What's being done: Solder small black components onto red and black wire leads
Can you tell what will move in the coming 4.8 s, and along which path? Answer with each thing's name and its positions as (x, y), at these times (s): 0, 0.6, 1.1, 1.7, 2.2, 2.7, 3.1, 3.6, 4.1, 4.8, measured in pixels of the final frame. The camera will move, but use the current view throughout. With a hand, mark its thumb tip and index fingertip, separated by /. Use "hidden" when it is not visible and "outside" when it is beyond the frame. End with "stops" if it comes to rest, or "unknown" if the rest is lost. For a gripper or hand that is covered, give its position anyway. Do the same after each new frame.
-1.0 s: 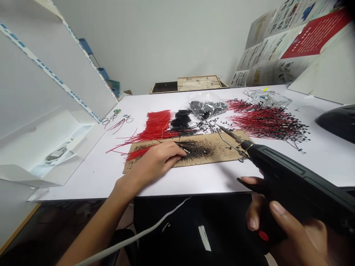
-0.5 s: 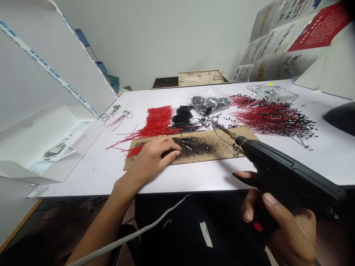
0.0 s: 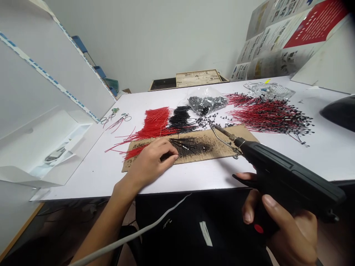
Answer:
black soldering gun: (284, 174) (283, 175) (280, 176) (275, 177) (272, 178) (286, 174) (286, 174) (287, 174) (249, 182) (208, 172)
left hand: (176, 155)/(176, 157) (177, 156)/(178, 157) (178, 156)/(178, 157) (152, 140)/(155, 139) (155, 143)/(157, 144) (178, 137)/(176, 140) (178, 136)/(180, 138) (180, 134)/(179, 139) (138, 136)/(144, 133) (140, 145)/(141, 149)
right hand: (262, 189)/(252, 178) (264, 192)/(250, 178) (260, 190)/(249, 178) (257, 200)/(239, 178) (252, 195)/(238, 180) (264, 188)/(256, 177) (264, 186)/(253, 178) (264, 186)/(253, 177) (234, 198)/(220, 185) (194, 187)/(195, 182)

